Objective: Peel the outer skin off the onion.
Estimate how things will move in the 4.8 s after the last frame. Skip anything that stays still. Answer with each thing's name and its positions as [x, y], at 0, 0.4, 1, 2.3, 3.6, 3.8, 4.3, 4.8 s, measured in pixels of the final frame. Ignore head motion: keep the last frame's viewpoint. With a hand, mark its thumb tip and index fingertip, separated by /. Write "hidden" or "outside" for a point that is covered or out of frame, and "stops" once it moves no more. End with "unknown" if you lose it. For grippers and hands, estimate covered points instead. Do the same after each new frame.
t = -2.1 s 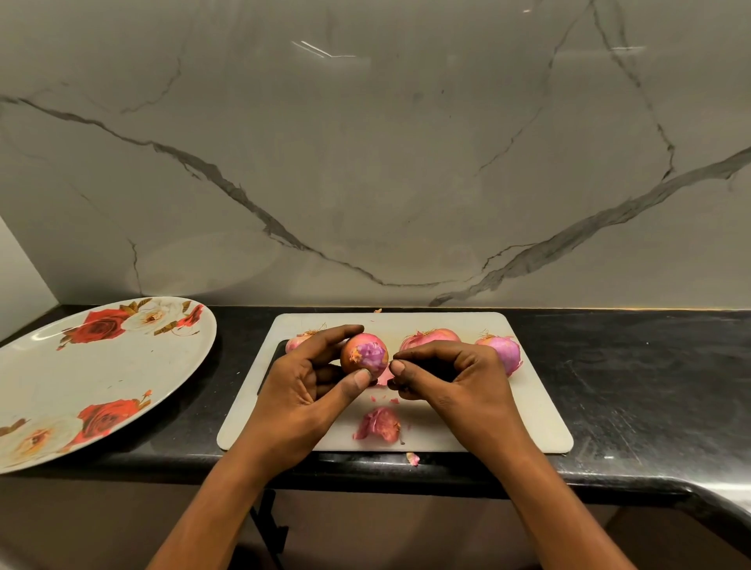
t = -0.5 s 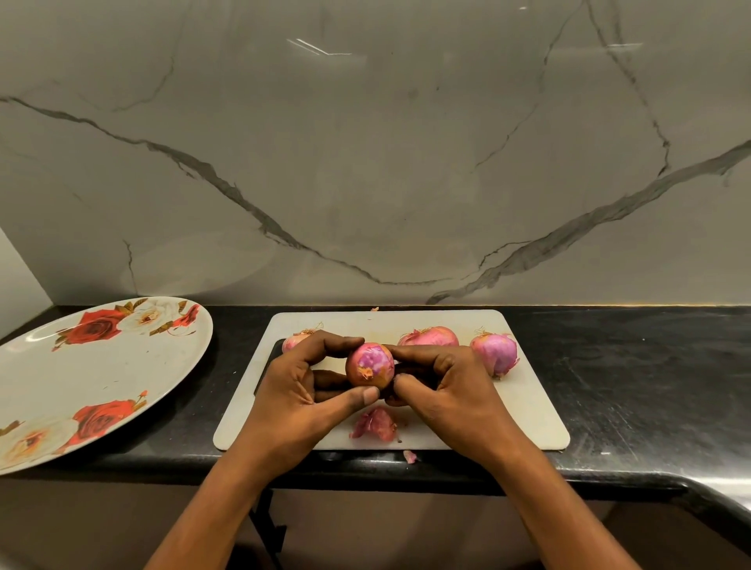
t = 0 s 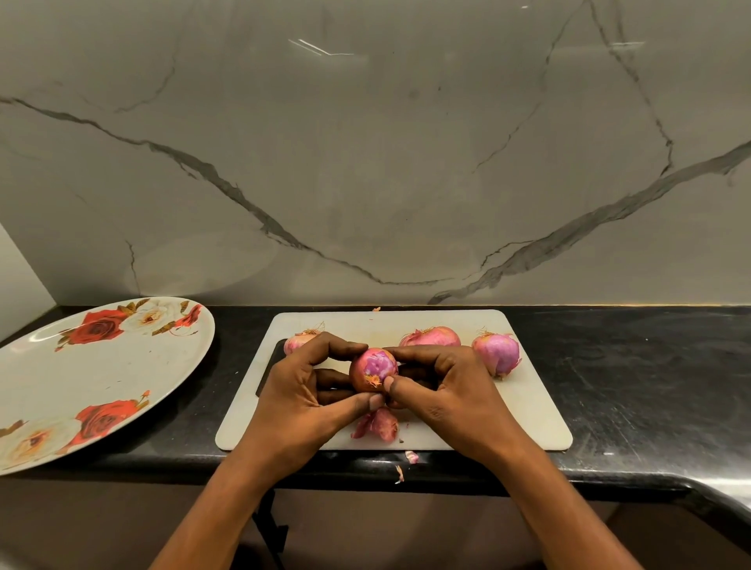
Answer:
small red onion: [374, 370] [372, 368] [373, 372] [362, 362] [358, 359] stops
left hand: [377, 401]/[365, 349] [374, 397]/[361, 346] [378, 401]/[366, 350] [371, 394]/[349, 346] [369, 391]/[356, 332] [363, 388]/[350, 328] [370, 395]/[354, 333] [364, 391]/[351, 332]
right hand: [388, 375]/[380, 345] [401, 374]/[381, 348] [390, 371]/[382, 352] [398, 366]/[393, 359] [389, 373]/[383, 363] [396, 369]/[391, 365] [390, 375]/[385, 367] [399, 370]/[393, 370]

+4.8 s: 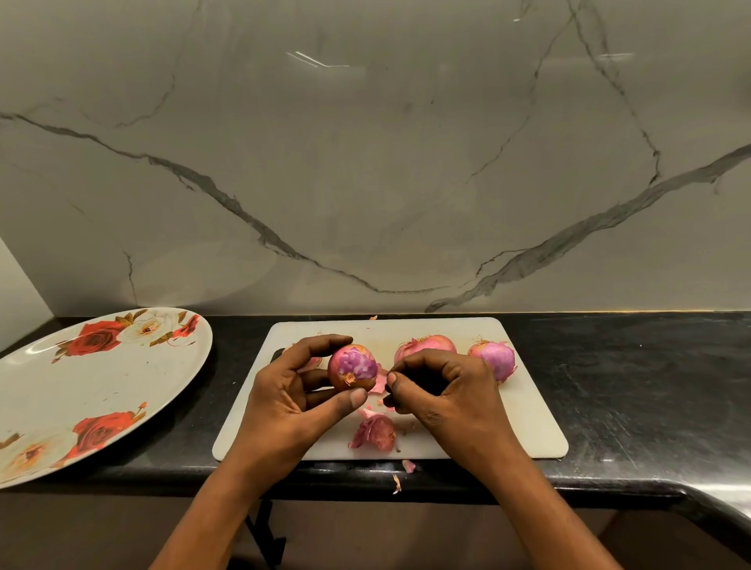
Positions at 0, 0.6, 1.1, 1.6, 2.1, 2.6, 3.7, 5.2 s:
small red onion: [353, 367] [340, 356] [355, 365] [363, 369] [365, 371] [364, 371] [351, 361] [362, 373]
left hand: [361, 400]/[348, 341] [335, 381]/[332, 330] [346, 385]/[356, 334] [356, 392]/[358, 336] [358, 398]/[357, 339] [358, 394]/[355, 336] [344, 381]/[348, 334] [354, 400]/[355, 341]
right hand: [395, 378]/[389, 378] [398, 376]/[395, 373] [395, 380]/[389, 367] [384, 380]/[382, 353] [388, 377]/[384, 354] [396, 379]/[388, 359] [399, 375]/[397, 377] [389, 378]/[381, 373]

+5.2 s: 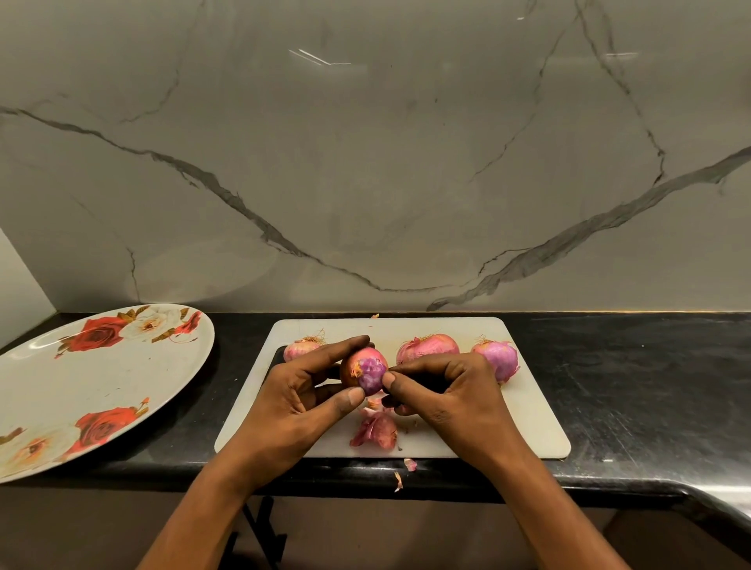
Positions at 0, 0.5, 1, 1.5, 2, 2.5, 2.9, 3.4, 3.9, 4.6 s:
small red onion: [365, 370] [364, 369] [365, 370] [350, 356] [353, 362] [362, 373] stops
left hand: [357, 397]/[358, 339] [355, 396]/[357, 338] [359, 396]/[359, 341] [333, 372]/[345, 330] [352, 390]/[352, 334] [364, 405]/[366, 345] [365, 404]/[364, 341] [364, 404]/[365, 344] [372, 401]/[364, 346] [362, 395]/[357, 342]
right hand: [391, 376]/[384, 370] [395, 375]/[386, 372] [401, 377]/[394, 379] [406, 373]/[400, 375] [408, 376]/[393, 361] [392, 376]/[386, 375] [392, 377]/[385, 376] [398, 377]/[388, 378] [398, 380]/[392, 381] [395, 376]/[385, 368]

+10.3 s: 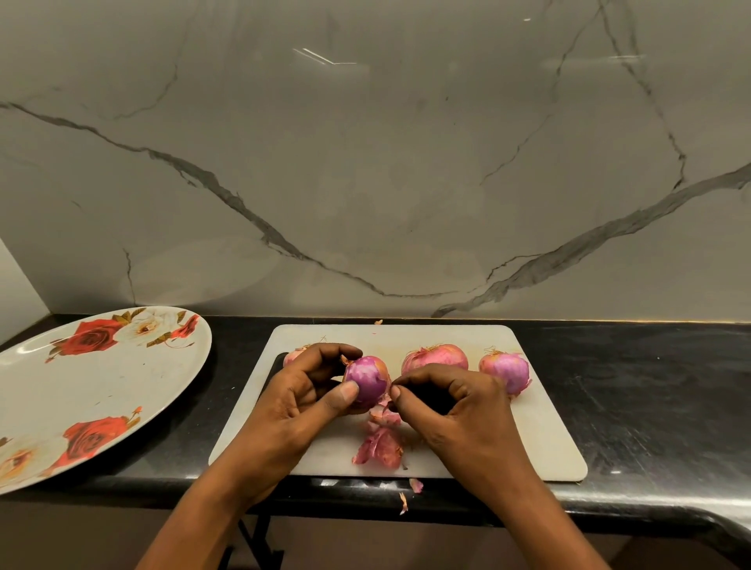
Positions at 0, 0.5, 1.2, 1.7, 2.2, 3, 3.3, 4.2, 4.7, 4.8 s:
left hand: [352, 389]/[358, 357] [351, 384]/[361, 347] [351, 393]/[370, 355] [350, 393]/[368, 356] [355, 397]/[370, 357] [358, 400]/[368, 358] [358, 400]/[369, 358] [355, 390]/[364, 358] [353, 372]/[358, 346] [361, 386]/[357, 347]
right hand: [401, 391]/[393, 385] [401, 391]/[393, 369] [390, 399]/[384, 374] [401, 392]/[388, 375] [394, 396]/[385, 377] [401, 392]/[392, 382] [401, 393]/[395, 391] [390, 398]/[386, 363] [413, 393]/[390, 376] [405, 389]/[388, 374]

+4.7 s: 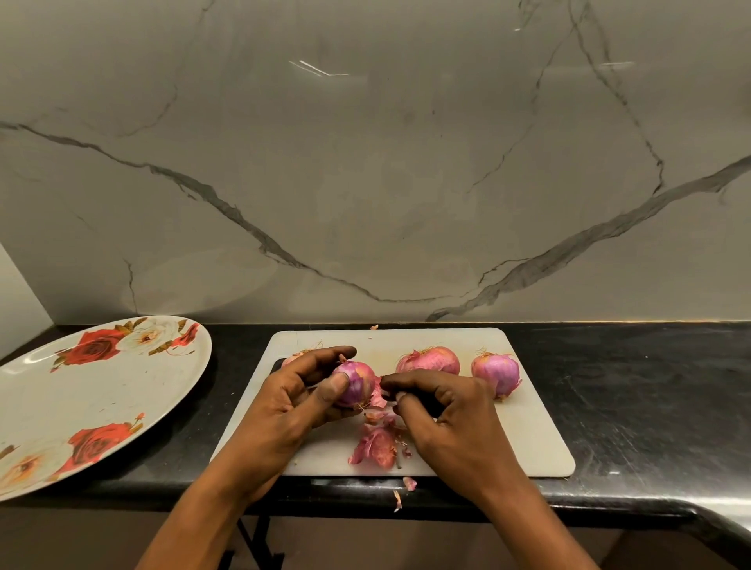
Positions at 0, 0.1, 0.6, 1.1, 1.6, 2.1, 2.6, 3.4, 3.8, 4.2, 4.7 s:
small red onion: [353, 383] [354, 385] [357, 390] [360, 393] [353, 388] [361, 388] [364, 395] [361, 389] [358, 387] [360, 386] [363, 390]
left hand: [347, 375]/[352, 350] [355, 388]/[352, 351] [361, 416]/[355, 354] [368, 419]/[360, 356] [356, 395]/[354, 350] [349, 398]/[353, 359] [352, 413]/[356, 368] [357, 407]/[354, 364] [349, 396]/[353, 352] [352, 394]/[356, 358] [355, 400]/[359, 364]
right hand: [406, 394]/[384, 378] [397, 390]/[381, 376] [387, 399]/[380, 380] [393, 391]/[387, 382] [399, 391]/[394, 374] [389, 390]/[385, 367] [383, 397]/[377, 370] [391, 394]/[384, 389] [397, 392]/[393, 384] [397, 396]/[386, 379] [391, 394]/[381, 388]

